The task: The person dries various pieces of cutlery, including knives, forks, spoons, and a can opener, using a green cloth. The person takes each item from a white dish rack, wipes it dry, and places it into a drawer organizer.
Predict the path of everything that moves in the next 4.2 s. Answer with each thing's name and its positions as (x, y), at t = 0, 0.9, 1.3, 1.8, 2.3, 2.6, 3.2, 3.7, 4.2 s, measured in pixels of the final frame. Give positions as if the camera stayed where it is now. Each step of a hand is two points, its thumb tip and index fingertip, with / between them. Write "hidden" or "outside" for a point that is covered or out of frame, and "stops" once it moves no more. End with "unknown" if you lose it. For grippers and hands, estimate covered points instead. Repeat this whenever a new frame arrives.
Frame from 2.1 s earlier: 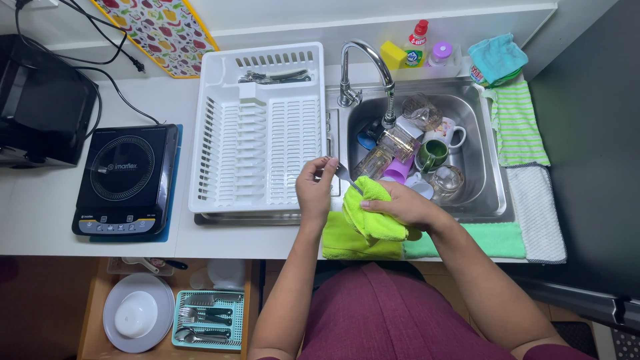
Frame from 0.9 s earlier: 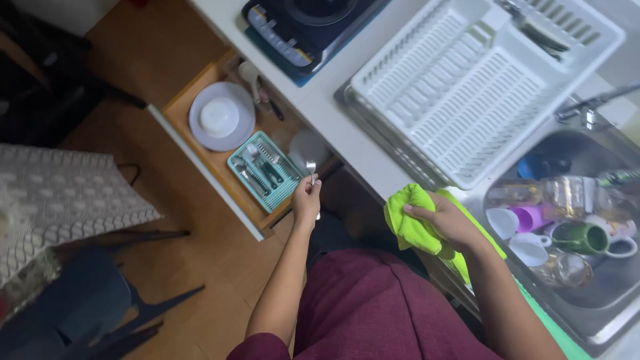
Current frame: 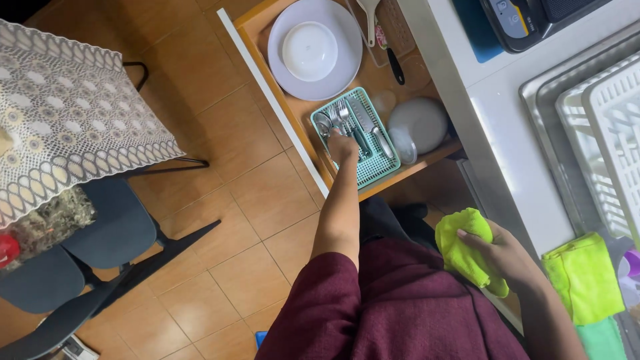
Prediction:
lime green drying cloth: (466, 250) (453, 239) (460, 240) (557, 247) outside (624, 284) (638, 266) outside outside
silver fork: (347, 128) (347, 118) (350, 111) hidden hidden hidden hidden hidden hidden
left hand: (345, 138)/(338, 131) (355, 135)/(347, 129) (358, 130)/(352, 124) (567, 143)/(567, 135) outside outside outside outside outside
right hand: (461, 232)/(457, 228) (447, 220)/(445, 215) (460, 222)/(457, 215) (585, 255)/(556, 228) outside outside outside outside outside

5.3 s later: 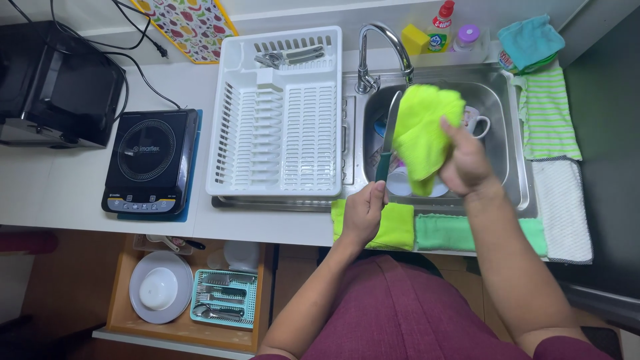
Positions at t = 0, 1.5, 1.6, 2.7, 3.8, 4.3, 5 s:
lime green drying cloth: (425, 132) (448, 122) (431, 137) (424, 135) (396, 195) (388, 203) (397, 189)
knife with dark green handle: (387, 148) (388, 154) (389, 153) (412, 163) (394, 162) (368, 158) (377, 160)
left hand: (381, 183)/(384, 202) (380, 190)/(379, 209) (382, 188)/(382, 207) (402, 199)/(394, 213) (380, 169)/(372, 160) (364, 147)/(365, 152) (377, 152)/(376, 157)
right hand: (445, 118)/(424, 108) (462, 113)/(454, 95) (435, 137)/(431, 116) (424, 126)/(422, 108) (391, 194)/(383, 183) (379, 201)/(373, 192) (389, 179)/(384, 174)

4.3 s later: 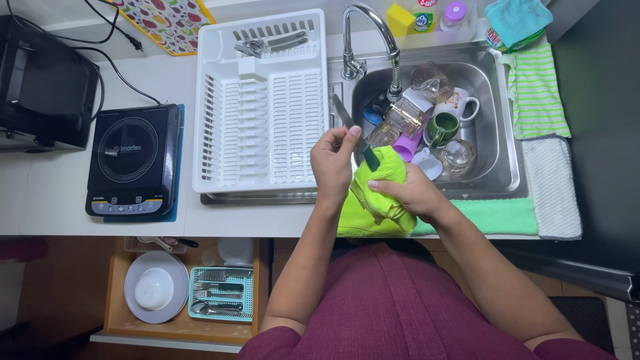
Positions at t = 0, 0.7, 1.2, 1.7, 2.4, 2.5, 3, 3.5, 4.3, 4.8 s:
lime green drying cloth: (383, 187) (392, 172) (386, 173) (388, 184) (338, 221) (325, 228) (282, 287) (273, 293) (278, 290) (328, 255)
knife with dark green handle: (361, 141) (371, 143) (352, 127) (335, 131) (290, 195) (268, 210) (210, 302) (240, 296) (231, 269) (231, 269)
left hand: (357, 129)/(358, 134) (370, 134)/(369, 139) (345, 116)/(346, 118) (320, 118)/(323, 122) (287, 186)/(290, 187) (264, 202)/(270, 203) (228, 292)/(238, 286) (257, 287)/(261, 289) (257, 281)/(256, 281) (234, 201)/(228, 197)
right hand: (373, 185)/(368, 175) (383, 162)/(378, 157) (377, 166)/(372, 161) (380, 177)/(374, 172) (326, 219)/(321, 210) (314, 230)/(309, 219) (270, 292)/(272, 277) (263, 297)/(267, 285) (267, 292)/(272, 277) (338, 237)/(322, 235)

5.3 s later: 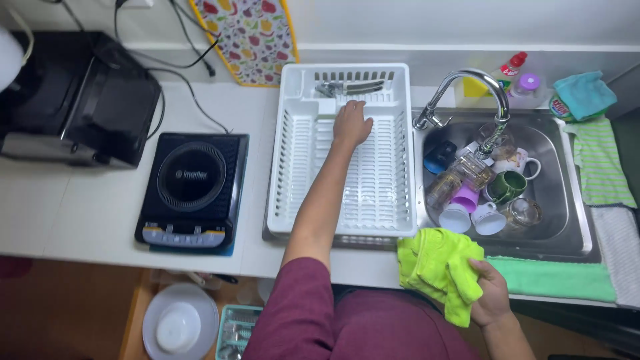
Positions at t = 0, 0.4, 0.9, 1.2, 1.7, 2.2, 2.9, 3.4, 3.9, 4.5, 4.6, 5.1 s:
lime green drying cloth: (445, 270) (448, 261) (437, 242) (481, 197) (544, 173) (534, 167) (495, 196) (521, 192) (521, 188) (496, 212) (512, 199) (565, 155)
silver fork: hidden hidden (382, 78) (423, 165) (520, 208) (521, 191) (510, 176) (501, 205) (515, 193) (529, 178) (522, 187) (492, 178)
left hand: (371, 119)/(364, 103) (372, 108)/(356, 90) (388, 72)/(386, 67) (427, 148)/(433, 146) (501, 216)/(492, 211) (496, 211)/(492, 225) (484, 207)/(482, 220) (469, 221)/(474, 240) (489, 231)/(489, 254) (529, 226)/(511, 227) (496, 228)/(492, 250) (478, 220)/(477, 246)
right hand: (473, 259)/(447, 250) (473, 253)/(450, 241) (464, 230)/(436, 217) (507, 193)/(482, 170) (560, 155)/(544, 146) (551, 150)/(535, 141) (503, 184)/(492, 177) (539, 171)/(515, 165) (530, 167)/(515, 162) (510, 194)/(493, 186) (525, 179)/(508, 173) (592, 146)/(560, 135)

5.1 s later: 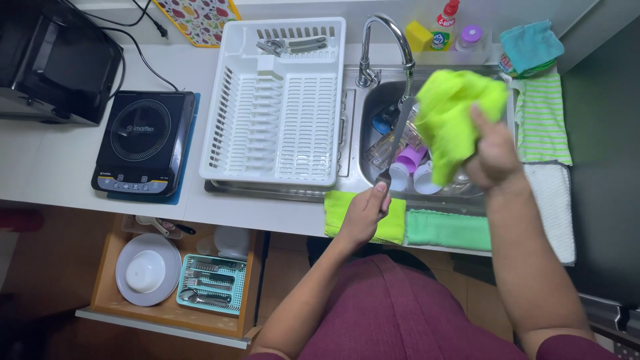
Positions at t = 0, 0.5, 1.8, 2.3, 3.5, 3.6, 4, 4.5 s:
lime green drying cloth: (455, 115) (439, 114) (402, 207) (457, 149) (408, 172) (412, 163) (422, 154) (469, 127)
silver fork: (396, 143) (419, 169) (378, 187) (376, 175) (408, 183) (404, 185) (394, 179) (404, 194)
left hand: (382, 186)/(383, 210) (398, 204)/(397, 228) (368, 221)/(347, 218) (366, 204)/(357, 218) (398, 206)/(393, 225) (398, 205)/(393, 226) (387, 199)/(387, 219) (400, 212)/(395, 232)
right hand: (475, 105)/(453, 94) (454, 92)/(450, 86) (392, 210)/(385, 192) (449, 152)/(443, 142) (415, 153)/(407, 148) (416, 148)/(412, 141) (436, 147)/(424, 141) (479, 112)/(481, 100)

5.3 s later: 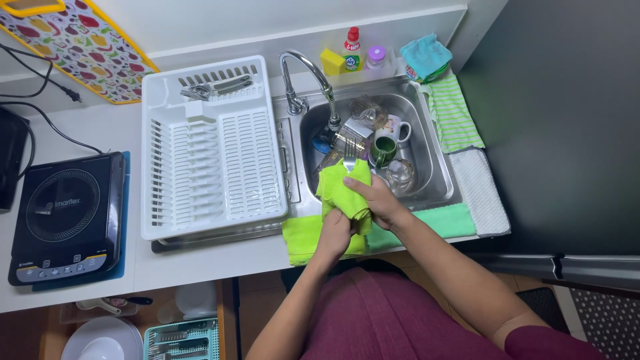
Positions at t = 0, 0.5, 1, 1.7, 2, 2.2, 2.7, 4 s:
lime green drying cloth: (344, 192) (354, 171) (406, 109) (374, 156) (312, 212) (285, 199) (232, 324) (220, 340)
silver fork: (347, 182) (351, 181) (353, 200) (322, 221) (308, 238) (262, 282) outside (209, 358)
left hand: (350, 204)/(359, 217) (354, 206)/(358, 225) (355, 218)/(357, 236) (325, 232)/(333, 250) (312, 263)/(322, 282) (272, 297)/(288, 311) outside/(224, 359) outside/(228, 353)
right hand: (350, 178)/(346, 169) (354, 166)/(355, 151) (413, 100)/(409, 87) (380, 153)/(371, 142) (309, 203)/(305, 194) (283, 186)/(279, 180) (220, 323)/(221, 312) (205, 343)/(213, 327)

